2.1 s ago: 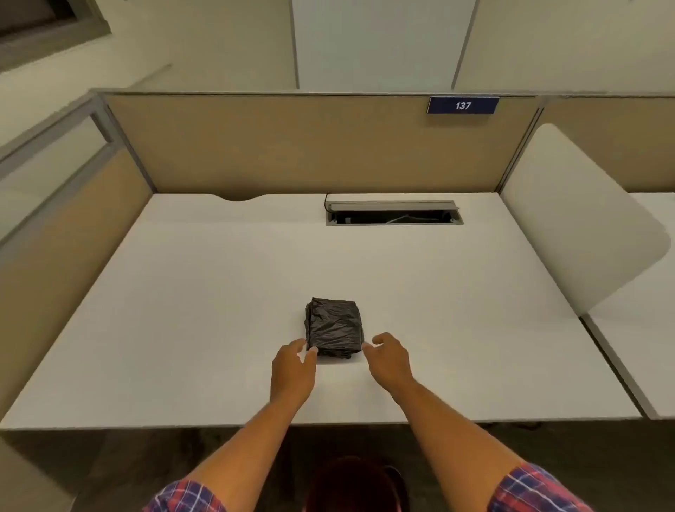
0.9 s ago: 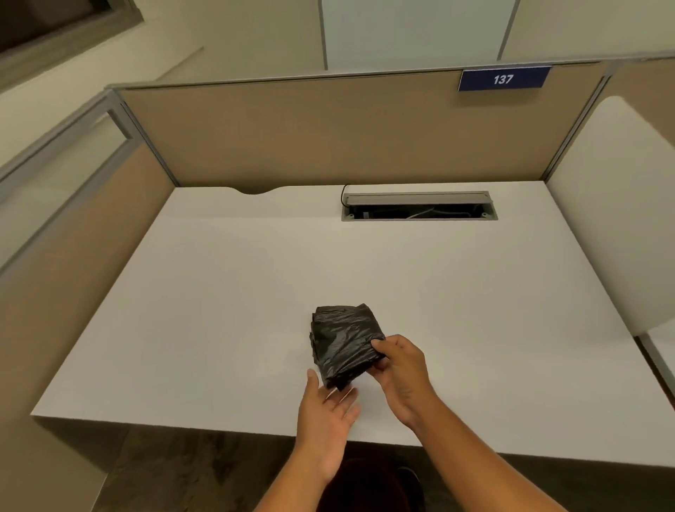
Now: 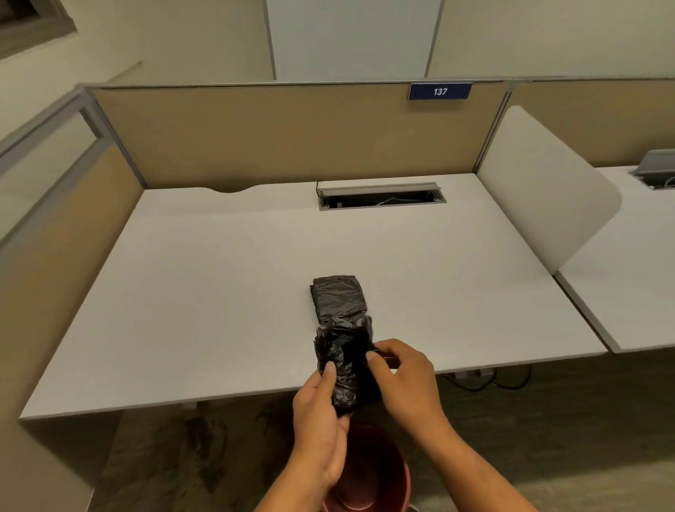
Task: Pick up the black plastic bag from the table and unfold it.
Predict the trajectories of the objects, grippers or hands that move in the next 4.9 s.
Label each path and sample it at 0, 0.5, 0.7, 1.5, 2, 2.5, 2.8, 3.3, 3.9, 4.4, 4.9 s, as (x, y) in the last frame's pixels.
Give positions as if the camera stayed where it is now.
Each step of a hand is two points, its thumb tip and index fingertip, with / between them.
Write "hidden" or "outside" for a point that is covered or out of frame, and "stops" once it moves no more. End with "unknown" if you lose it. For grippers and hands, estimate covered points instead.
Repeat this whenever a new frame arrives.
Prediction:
black plastic bag: (347, 367) (408, 391) (415, 403) (447, 422) (453, 467) (429, 436) (416, 416) (404, 428) (429, 456) (429, 478) (413, 487)
left hand: (332, 367)/(347, 358) (369, 394)/(383, 386) (399, 406)/(411, 399) (399, 410)/(403, 427) (412, 409)/(396, 399) (396, 403)/(403, 410) (369, 404)/(365, 404) (392, 406)/(382, 407) (355, 421)/(357, 411) (358, 396)/(367, 389) (359, 426)/(375, 410)
right hand: (374, 352)/(369, 352) (461, 386)/(461, 365) (449, 384)/(448, 370) (460, 385)/(472, 406) (458, 388)/(457, 406) (450, 402)/(456, 426) (457, 417)/(464, 424) (408, 415)/(403, 394) (451, 387)/(461, 410) (434, 413)/(438, 364) (436, 396)/(415, 388)

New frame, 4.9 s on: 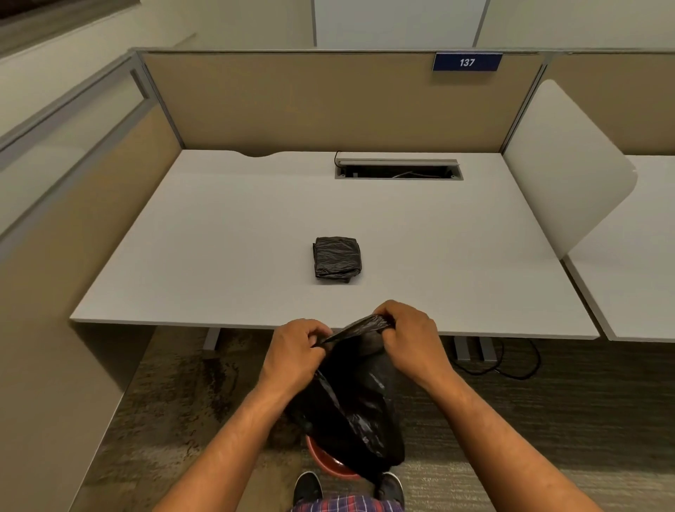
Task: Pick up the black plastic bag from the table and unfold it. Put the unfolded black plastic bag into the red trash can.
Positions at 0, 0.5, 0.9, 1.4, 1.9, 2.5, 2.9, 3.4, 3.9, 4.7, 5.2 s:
black plastic bag: (353, 396) (349, 392) (354, 415) (349, 402) (336, 403) (342, 413) (347, 429) (352, 431) (348, 407) (347, 416) (350, 426)
left hand: (321, 349)/(335, 336) (268, 348)/(279, 327) (313, 334)/(335, 316) (264, 362)/(276, 349) (248, 357)/(252, 349) (279, 389)/(284, 390) (297, 418)/(304, 417) (308, 419)/(317, 413) (308, 379)/(310, 384) (310, 431)/(305, 425) (322, 474)/(319, 468)
right hand: (388, 329)/(372, 321) (441, 357)/(431, 351) (348, 353)/(357, 316) (402, 367)/(384, 358) (421, 374)/(411, 368) (419, 408)/(414, 404) (408, 425)/(406, 422) (405, 427)/(400, 420) (391, 373)/(390, 380) (387, 429)/(388, 426) (391, 452)/(394, 443)

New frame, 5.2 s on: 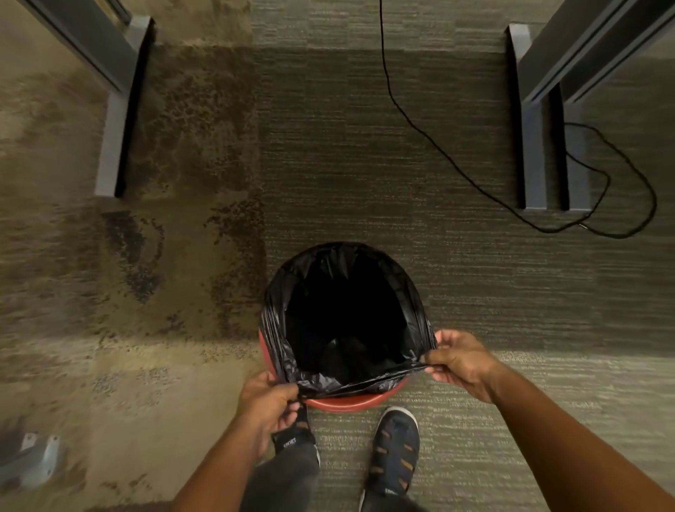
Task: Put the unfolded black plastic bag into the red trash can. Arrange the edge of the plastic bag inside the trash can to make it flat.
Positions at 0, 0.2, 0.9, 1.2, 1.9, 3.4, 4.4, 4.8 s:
left hand: (294, 398)/(288, 389) (308, 405)/(304, 401) (297, 407)/(305, 387) (287, 393)/(300, 380) (265, 337)/(267, 334) (265, 276)/(272, 285) (365, 379)/(345, 355) (346, 368)/(321, 343)
right hand: (423, 363)/(426, 346) (420, 374)/(420, 360) (405, 397)/(396, 377) (406, 392)/(398, 375) (288, 280)/(287, 276) (319, 347)/(319, 339) (322, 296)/(323, 290) (352, 355)/(355, 338)

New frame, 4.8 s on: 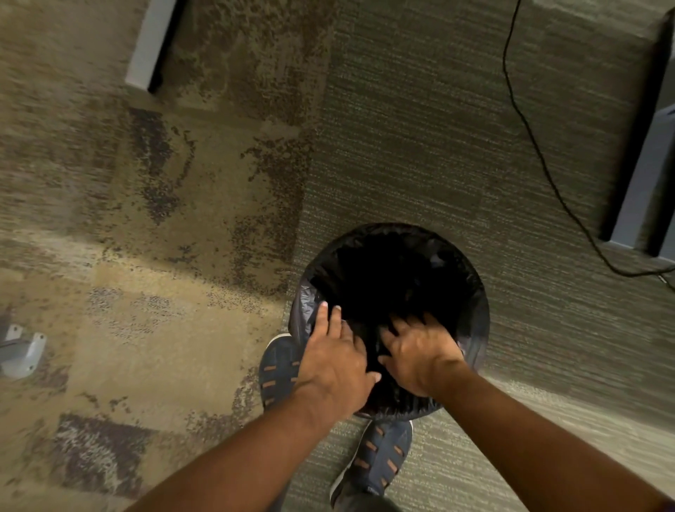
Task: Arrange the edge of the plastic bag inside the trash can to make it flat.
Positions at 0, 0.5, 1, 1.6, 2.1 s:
black plastic bag: (390, 311) (391, 320) (388, 318) (192, 267) (33, 208)
red round trash can: (390, 320) (390, 320) (388, 318) (199, 269) (43, 210)
left hand: (374, 372)/(349, 332) (328, 329)/(329, 306) (292, 329)/(295, 311) (110, 320)/(109, 298) outside
right hand: (382, 357)/(387, 335) (439, 316)/(442, 305) (478, 315)/(468, 303) (266, 226)/(269, 241) (93, 152)/(109, 151)

